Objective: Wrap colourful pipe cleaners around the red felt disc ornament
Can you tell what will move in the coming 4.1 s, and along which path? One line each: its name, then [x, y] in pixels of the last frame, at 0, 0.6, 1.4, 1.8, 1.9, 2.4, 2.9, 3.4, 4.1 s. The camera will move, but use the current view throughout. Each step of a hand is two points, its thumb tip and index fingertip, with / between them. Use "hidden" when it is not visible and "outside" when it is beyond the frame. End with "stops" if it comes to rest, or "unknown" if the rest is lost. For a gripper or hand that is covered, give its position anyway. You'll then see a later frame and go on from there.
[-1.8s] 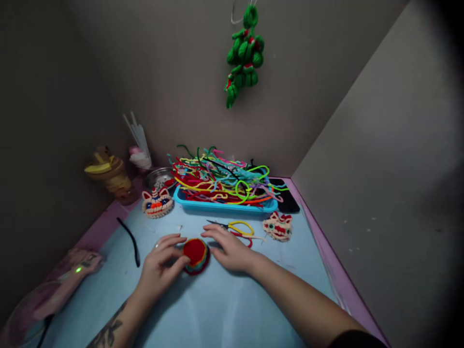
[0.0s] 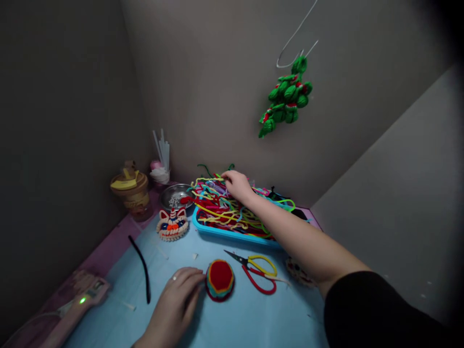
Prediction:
lime green pipe cleaner: hidden hidden [218, 122] [244, 171] [249, 199] [262, 271] [257, 266] [260, 272] [188, 261]
left hand: [198, 287]/[208, 279] [198, 289]/[208, 281] [196, 283]/[203, 278] [191, 277]/[194, 267] [195, 280]/[190, 255] [223, 292]/[218, 284] [215, 293]/[208, 284] [227, 314]/[224, 289] [218, 298]/[215, 290]
right hand: [227, 180]/[219, 178] [218, 184]/[221, 184] [234, 110]/[235, 111] [275, 153]/[282, 155] [281, 185]/[288, 187] [291, 257]/[295, 257] [288, 251]/[291, 252] [292, 261]/[295, 261] [242, 323]/[234, 309]

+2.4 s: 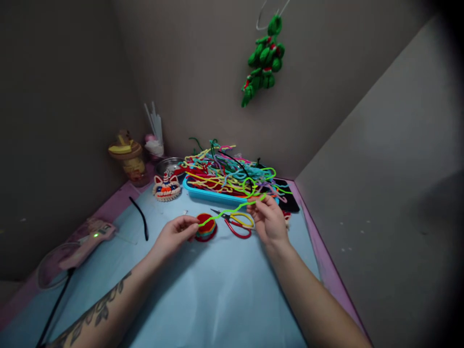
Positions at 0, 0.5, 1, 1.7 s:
lime green pipe cleaner: [232, 212] [230, 211] [230, 212] [172, 202]
left hand: [200, 225]/[199, 224] [195, 227]/[192, 224] [203, 239]/[204, 228] [195, 226]/[195, 226]
right hand: [255, 201]/[259, 202] [256, 200]/[260, 201] [254, 202]/[258, 204] [212, 242]/[206, 232]

